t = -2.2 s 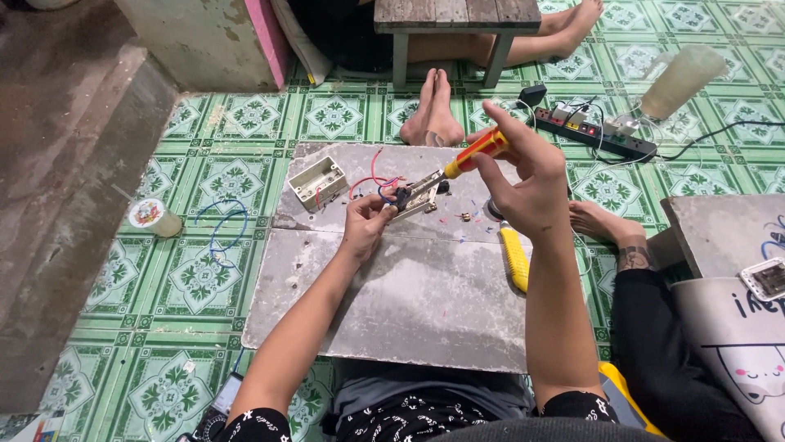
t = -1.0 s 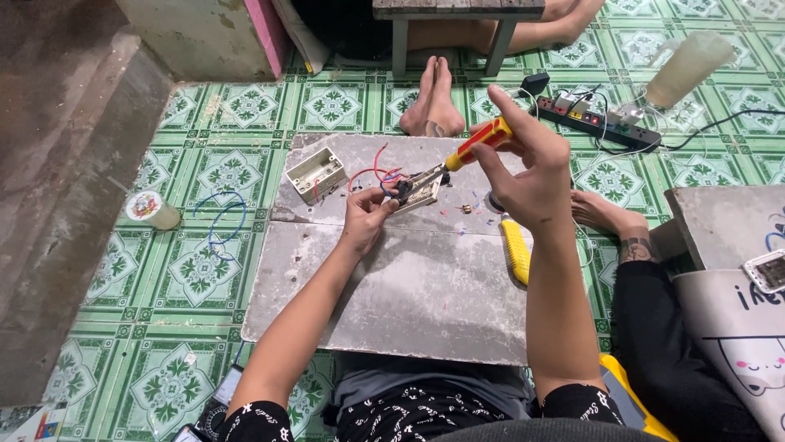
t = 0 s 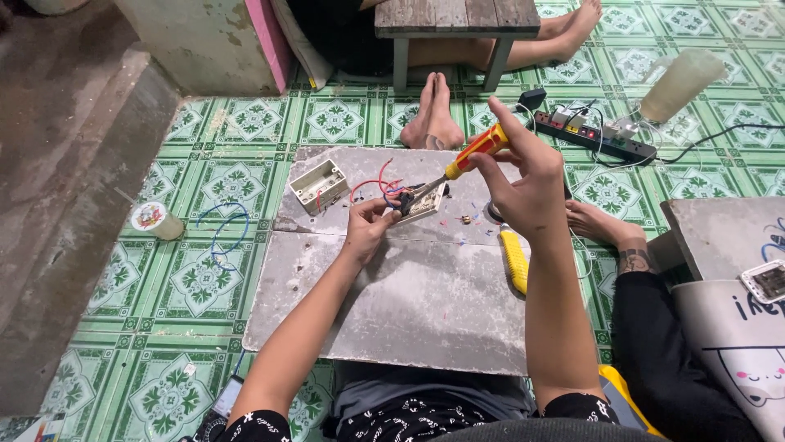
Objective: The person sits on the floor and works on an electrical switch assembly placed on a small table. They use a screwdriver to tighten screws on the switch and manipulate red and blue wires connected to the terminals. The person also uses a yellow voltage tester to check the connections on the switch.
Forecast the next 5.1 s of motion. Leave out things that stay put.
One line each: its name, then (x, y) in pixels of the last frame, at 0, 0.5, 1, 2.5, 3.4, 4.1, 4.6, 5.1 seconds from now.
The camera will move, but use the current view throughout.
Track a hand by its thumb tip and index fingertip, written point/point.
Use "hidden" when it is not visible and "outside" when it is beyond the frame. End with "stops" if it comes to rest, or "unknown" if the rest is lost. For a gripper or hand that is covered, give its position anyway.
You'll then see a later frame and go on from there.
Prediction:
right hand: (476, 157)/(498, 100) (473, 160)/(490, 104) (478, 155)/(494, 103) (482, 155)/(493, 101) (478, 155)/(492, 103) (478, 153)/(496, 100) (472, 167)/(480, 107) (474, 165)/(483, 111)

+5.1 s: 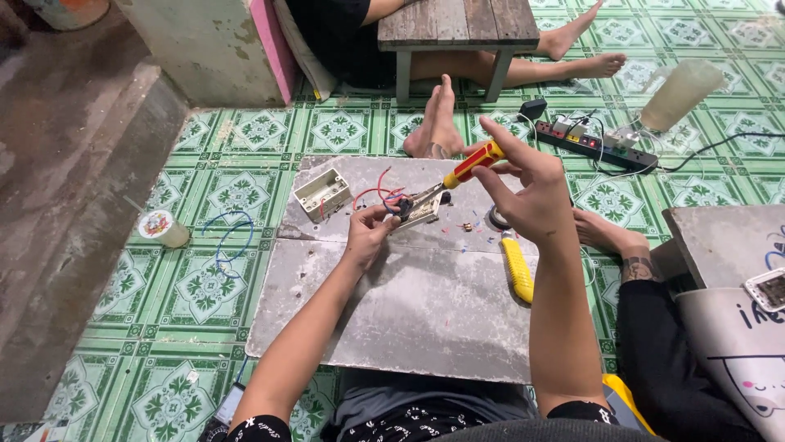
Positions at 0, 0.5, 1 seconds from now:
red and yellow screwdriver: (460, 173) (520, 232) (491, 296)
white switch plate with red and blue wires: (413, 209) (415, 212) (431, 238)
left hand: (402, 217)/(399, 206) (402, 221)/(398, 209) (416, 245)/(416, 232)
right hand: (474, 172)/(481, 119) (535, 247)/(565, 238) (498, 315)/(513, 317)

